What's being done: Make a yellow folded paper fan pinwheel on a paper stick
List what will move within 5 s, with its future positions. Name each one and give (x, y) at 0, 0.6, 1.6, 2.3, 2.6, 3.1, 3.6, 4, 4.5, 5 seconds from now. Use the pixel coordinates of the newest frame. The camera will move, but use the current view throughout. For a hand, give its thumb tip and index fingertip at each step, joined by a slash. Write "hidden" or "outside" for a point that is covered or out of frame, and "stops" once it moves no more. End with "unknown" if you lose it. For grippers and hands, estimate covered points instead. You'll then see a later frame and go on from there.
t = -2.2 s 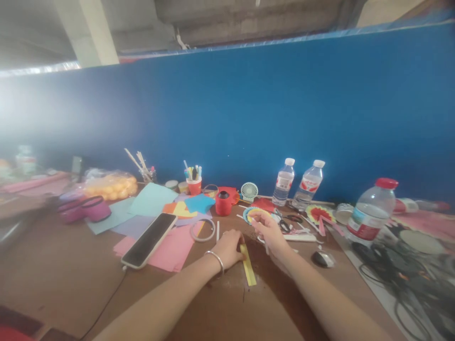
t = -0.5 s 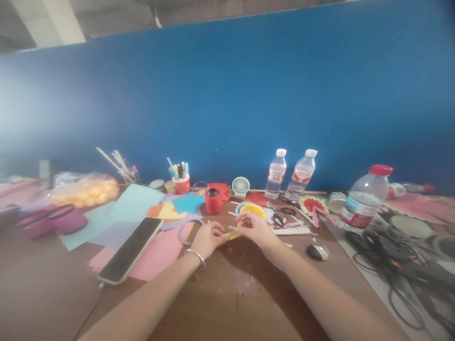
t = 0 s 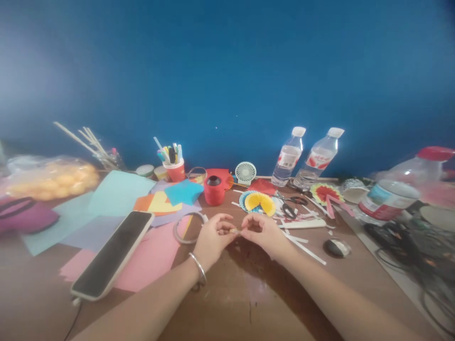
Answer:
left hand: (237, 233)/(232, 220) (241, 236)/(238, 226) (240, 231)/(237, 227) (239, 231)/(235, 226) (237, 230)/(233, 226) (237, 230)/(233, 225) (233, 226)/(226, 222) (233, 225)/(224, 224) (232, 225)/(221, 225) (230, 219)/(220, 205)

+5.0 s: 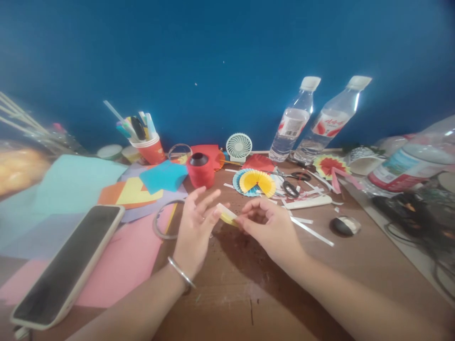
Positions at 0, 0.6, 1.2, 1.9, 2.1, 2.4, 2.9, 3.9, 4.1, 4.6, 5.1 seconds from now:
yellow folded paper strip: (229, 220) (223, 218) (220, 215) (220, 214) (219, 215) (219, 215) (214, 214) stops
white double-sided tape strip: (228, 212) (225, 212) (221, 210) (222, 210) (220, 210) (220, 211) (216, 209) (217, 212) stops
left hand: (220, 209)/(207, 191) (225, 215)/(230, 214) (219, 211)/(225, 208) (225, 213)/(227, 209) (226, 214)/(230, 212) (225, 213)/(230, 212) (219, 210)/(221, 209) (212, 212)/(213, 210) (213, 209)/(216, 210) (218, 211)/(224, 213) (217, 211)/(226, 211)
right hand: (240, 220)/(245, 216) (236, 222)/(242, 220) (236, 224)/(243, 225) (238, 224)/(241, 221) (237, 223)/(241, 221) (238, 222)/(241, 221) (238, 222)/(242, 218) stops

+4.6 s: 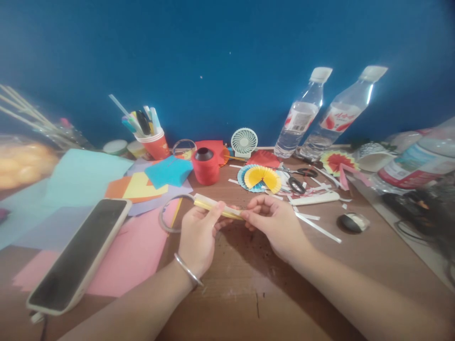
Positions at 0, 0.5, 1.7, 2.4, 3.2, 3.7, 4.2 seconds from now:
yellow folded paper strip: (220, 210) (219, 211) (219, 211) (211, 206) (221, 211) (216, 208) (224, 216)
white double-sided tape strip: (222, 207) (221, 207) (221, 207) (217, 202) (223, 207) (222, 205) (230, 214)
left hand: (224, 205)/(230, 207) (223, 205)/(232, 205) (223, 205)/(230, 210) (215, 200)/(222, 203) (225, 205)/(235, 205) (219, 201)/(224, 205) (230, 211)/(230, 212)
right hand: (244, 213)/(250, 211) (243, 213)/(250, 211) (243, 212)/(251, 211) (252, 204)/(254, 200) (244, 214)/(247, 220) (260, 200)/(254, 205) (238, 219)/(239, 221)

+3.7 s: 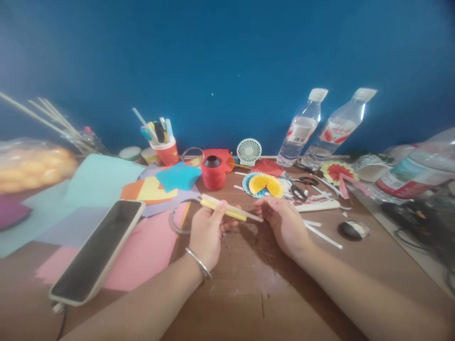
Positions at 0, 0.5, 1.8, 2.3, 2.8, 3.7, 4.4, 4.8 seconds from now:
yellow folded paper strip: (224, 210) (231, 218) (221, 217) (217, 208) (200, 204) (221, 210) (219, 214) (224, 219)
white double-sided tape strip: (230, 207) (237, 217) (228, 222) (222, 215) (205, 209) (225, 211) (224, 220) (226, 226)
black-handled scissors: (301, 187) (301, 187) (304, 188) (274, 186) (267, 201) (271, 197) (313, 185) (284, 192)
left hand: (227, 204)/(231, 208) (238, 214)/(237, 214) (225, 205)/(229, 210) (233, 209)/(226, 202) (219, 197)/(209, 197) (243, 221)/(230, 208) (222, 199)/(228, 199) (232, 203)/(235, 201)
right hand: (265, 204)/(259, 208) (245, 222)/(245, 224) (309, 189)/(310, 189) (280, 194)/(280, 179) (273, 201)/(271, 192) (254, 217)/(258, 218) (319, 190)/(316, 190) (276, 198)/(285, 195)

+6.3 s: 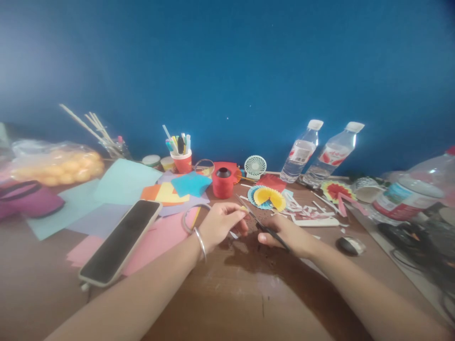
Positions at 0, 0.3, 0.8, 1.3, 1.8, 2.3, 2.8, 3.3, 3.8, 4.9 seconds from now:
yellow folded paper strip: (240, 212) (240, 212) (239, 212) (239, 212) (237, 220) (235, 222) (247, 223) (247, 227) (238, 232) (236, 211)
white double-sided tape strip: hidden hidden hidden hidden (230, 236) (229, 237) (232, 240) (235, 243) (234, 241) (237, 206)
black-handled scissors: (262, 226) (263, 227) (262, 226) (262, 226) (261, 223) (262, 220) (277, 202) (275, 206) (282, 198) (275, 208)
left hand: (246, 212)/(248, 219) (246, 211)/(248, 219) (246, 210)/(248, 219) (245, 210)/(248, 219) (246, 207)/(250, 215) (245, 206)/(248, 216) (256, 221)/(257, 235) (257, 224)/(257, 240) (250, 213)/(254, 223) (242, 207)/(240, 205)
right hand: (257, 238)/(274, 241) (256, 237)/(273, 241) (256, 236)/(276, 240) (256, 238)/(278, 240) (255, 232)/(256, 235) (261, 221)/(262, 229) (259, 219)/(261, 222) (261, 222)/(265, 223) (266, 210)/(267, 216) (254, 225)/(259, 227)

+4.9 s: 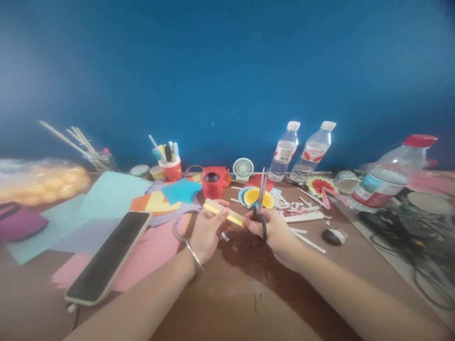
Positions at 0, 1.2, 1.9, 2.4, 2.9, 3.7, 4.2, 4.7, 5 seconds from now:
yellow folded paper strip: (224, 214) (216, 221) (216, 222) (214, 220) (219, 216) (243, 232) (238, 230) (237, 229) (245, 234)
white double-sided tape strip: (225, 209) (217, 217) (216, 217) (214, 215) (219, 211) (245, 229) (239, 226) (239, 226) (246, 230)
black-handled scissors: (259, 208) (245, 232) (245, 232) (250, 222) (249, 226) (251, 226) (251, 226) (251, 226) hidden
left hand: (229, 210)/(228, 208) (233, 216)/(236, 223) (232, 216)/(235, 222) (230, 215)/(232, 217) (234, 218)/(229, 212) (253, 244)/(251, 234) (251, 236)/(251, 236) (251, 238)/(252, 236) (255, 241)/(254, 233)
right hand: (242, 226)/(247, 227) (232, 243)/(226, 237) (233, 242)/(226, 236) (237, 232)/(237, 239) (246, 238)/(252, 228) (265, 199)/(260, 188) (276, 187)/(255, 188) (256, 205)/(248, 203) (245, 224)/(244, 231)

